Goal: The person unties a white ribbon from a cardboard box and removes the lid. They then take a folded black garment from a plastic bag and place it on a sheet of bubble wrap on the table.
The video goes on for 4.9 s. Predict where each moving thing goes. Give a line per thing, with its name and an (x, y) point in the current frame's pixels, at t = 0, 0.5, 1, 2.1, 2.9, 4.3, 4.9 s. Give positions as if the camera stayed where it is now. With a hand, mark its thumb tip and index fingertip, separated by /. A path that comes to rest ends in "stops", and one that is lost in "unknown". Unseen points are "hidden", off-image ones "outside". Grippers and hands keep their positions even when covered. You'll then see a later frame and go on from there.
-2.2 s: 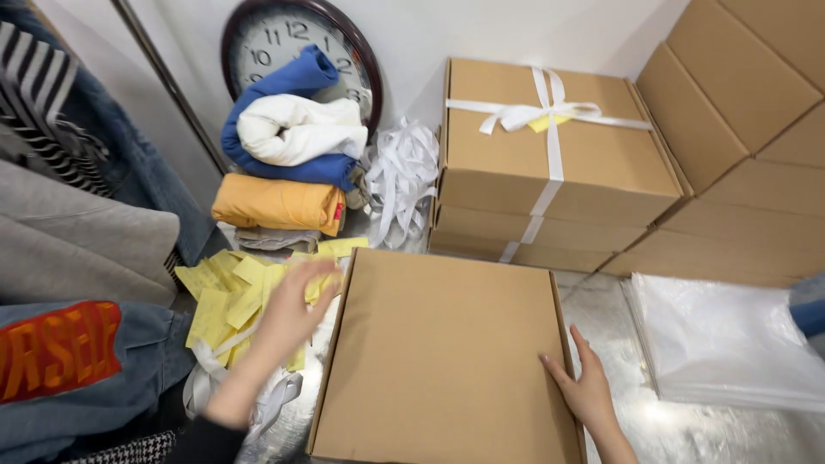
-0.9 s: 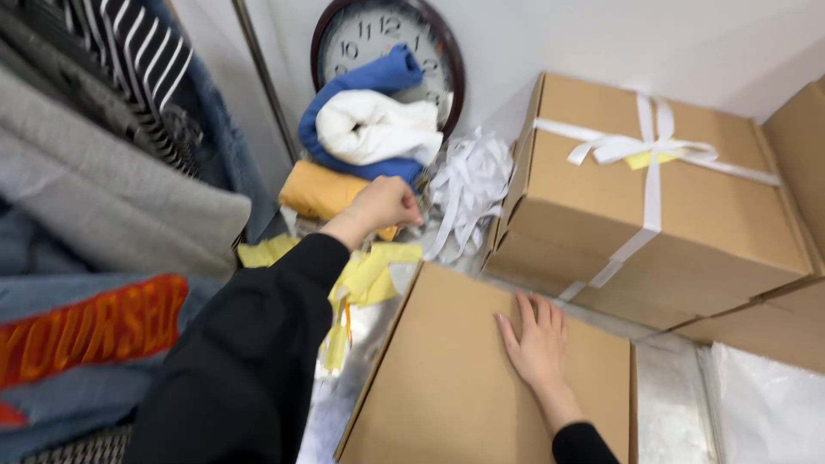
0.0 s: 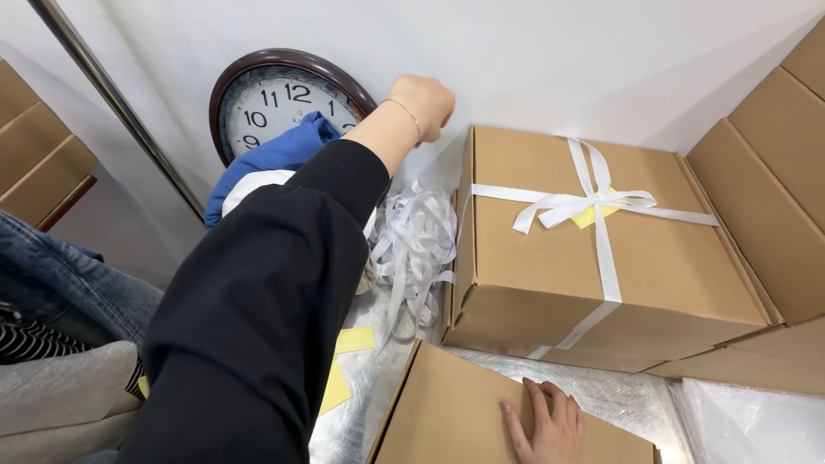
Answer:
plain brown cardboard box: (496, 419) (496, 419) (496, 419) outside outside (643, 381) (643, 381)
loose white ribbon: (412, 226) (414, 290) (415, 262) hidden hidden hidden hidden
left hand: (424, 125)/(446, 122) (425, 308)/(397, 300) (421, 275)/(398, 258) outside outside outside outside
right hand: (507, 406)/(528, 380) (508, 399)/(528, 374) (511, 399)/(530, 369) outside outside outside outside

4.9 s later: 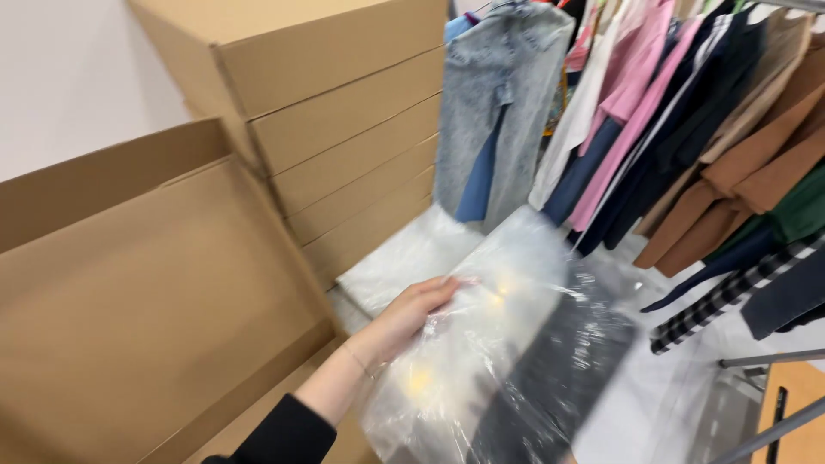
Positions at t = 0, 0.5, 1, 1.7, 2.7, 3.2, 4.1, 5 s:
plain brown cardboard box: (168, 335) (168, 335) (188, 364) outside outside outside outside outside
folded black garment: (554, 380) (526, 336) (518, 335) (523, 323) stops
clear plastic bag: (503, 348) (493, 329) (486, 348) (501, 335) stops
left hand: (458, 285)/(476, 287) (453, 296)/(446, 281) outside outside outside outside outside outside
right hand: (558, 359)/(515, 345) (542, 322)/(522, 335) (542, 341)/(545, 348) (428, 407)/(416, 403) outside (475, 396)/(429, 360) (403, 300)/(370, 262) (478, 440)/(448, 416)

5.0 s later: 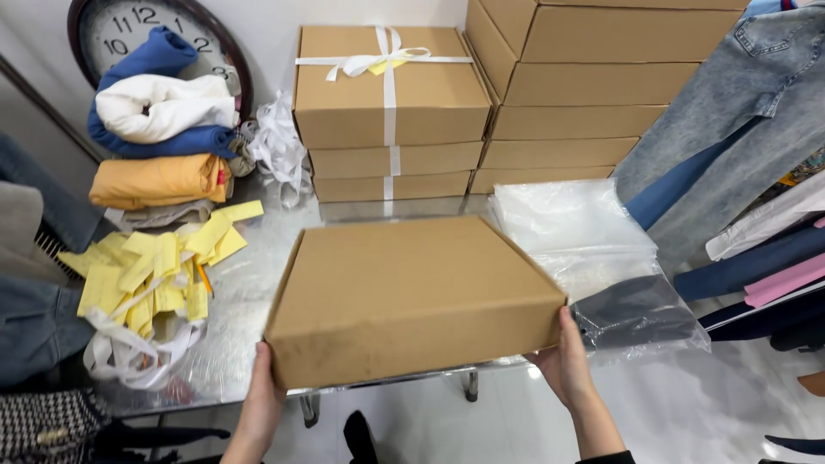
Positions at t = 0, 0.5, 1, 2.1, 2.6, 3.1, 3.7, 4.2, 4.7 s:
plain brown cardboard box: (412, 303) (405, 283) (544, 15) outside outside hidden hidden hidden hidden
folded black garment: (632, 313) (632, 313) (632, 313) (632, 313) (632, 313) (616, 324) (429, 339) (429, 334) (407, 262)
clear plastic bag: (612, 303) (612, 303) (612, 303) (612, 303) (612, 303) (597, 301) (414, 318) (419, 324) (406, 280)
left hand: (262, 346)/(285, 326) (297, 354)/(301, 332) (360, 124)/(338, 92) outside (554, 79)/(527, 61) (518, 346)/(515, 338) (331, 380)/(339, 372) (334, 381)/(344, 372) (337, 385)/(346, 375)
right hand: (562, 310)/(540, 295) (532, 318)/(522, 309) (767, 131)/(718, 110) outside (742, 74)/(749, 63) (654, 321)/(665, 314) (461, 357)/(490, 297) (470, 355)/(471, 329) (445, 193)/(444, 181)

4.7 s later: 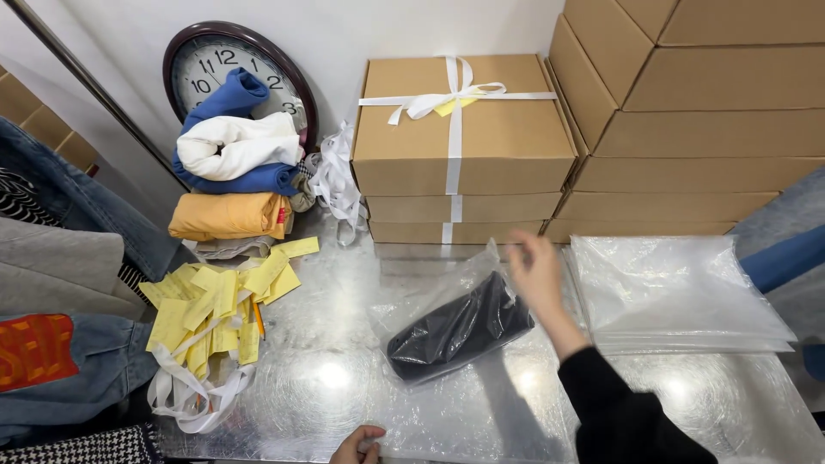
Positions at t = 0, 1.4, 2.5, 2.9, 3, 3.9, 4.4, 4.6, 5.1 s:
folded black garment: (460, 327) (451, 289) (451, 289) (451, 289) (451, 289) (451, 289) (465, 299) (468, 296) (458, 295)
clear plastic bag: (458, 354) (475, 351) (453, 346) (462, 347) (463, 346) (460, 351) (477, 344) (492, 341) (520, 343)
left hand: (375, 446)/(385, 435) outside/(388, 447) (378, 438)/(374, 444) (413, 459)/(411, 439) (411, 453)/(408, 446) outside (409, 289)/(414, 278) (412, 290)/(420, 285) (429, 310)/(423, 295)
right hand: (511, 249)/(511, 233) (361, 459)/(359, 429) (422, 459)/(425, 461) (428, 452)/(427, 456) (428, 451)/(429, 452) (473, 380)/(488, 371) (466, 343)/(473, 334) (455, 301)/(462, 301) (440, 307)/(442, 303)

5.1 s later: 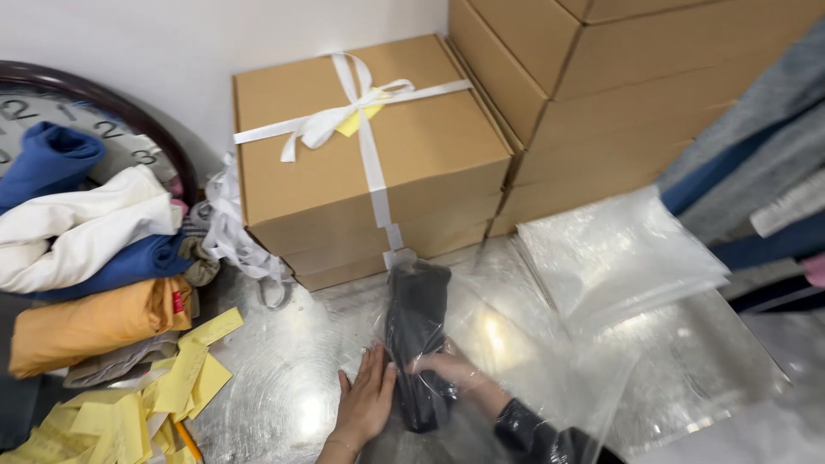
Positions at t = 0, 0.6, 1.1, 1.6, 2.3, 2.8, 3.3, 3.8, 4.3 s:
folded black garment: (419, 343) outside outside (131, 424) outside (22, 217) (48, 212) stops
clear plastic bag: (496, 367) (420, 388) (394, 344) (394, 344) (394, 344) (394, 344) (394, 344) (406, 398) (406, 408)
left hand: (392, 367)/(380, 344) (317, 378)/(296, 346) outside/(407, 433) (146, 417)/(168, 389) outside outside (169, 336)/(136, 317) (299, 373)/(291, 344) (265, 454)/(262, 455)
right hand: (404, 366)/(404, 358) outside outside outside/(136, 430) (27, 241)/outside (114, 237)/(64, 192) (295, 355)/(303, 317) outside (542, 463)/(535, 449)

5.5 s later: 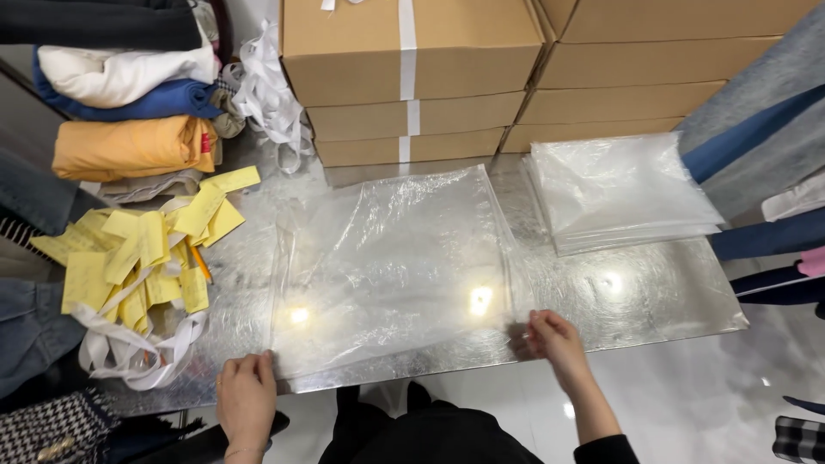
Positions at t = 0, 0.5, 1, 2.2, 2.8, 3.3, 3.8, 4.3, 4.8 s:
clear plastic bag: (393, 271) (407, 281) (397, 287) (403, 264) (403, 264) (403, 264) (393, 280) (406, 280) (450, 284)
left hand: (265, 355)/(264, 364) (276, 353)/(273, 371) (286, 237)/(286, 249) (387, 232)/(379, 200) (378, 276)/(364, 238) (301, 313)/(284, 284) (301, 323)/(288, 310) (350, 309)/(353, 304) (361, 243)/(366, 232)
right hand: (532, 315)/(532, 331) (559, 303)/(565, 293) (454, 214)/(471, 190) (401, 222)/(399, 195) (409, 256)/(411, 233) (514, 300)/(517, 271) (469, 332)/(481, 311) (360, 351)/(367, 320) (486, 374)/(466, 351)

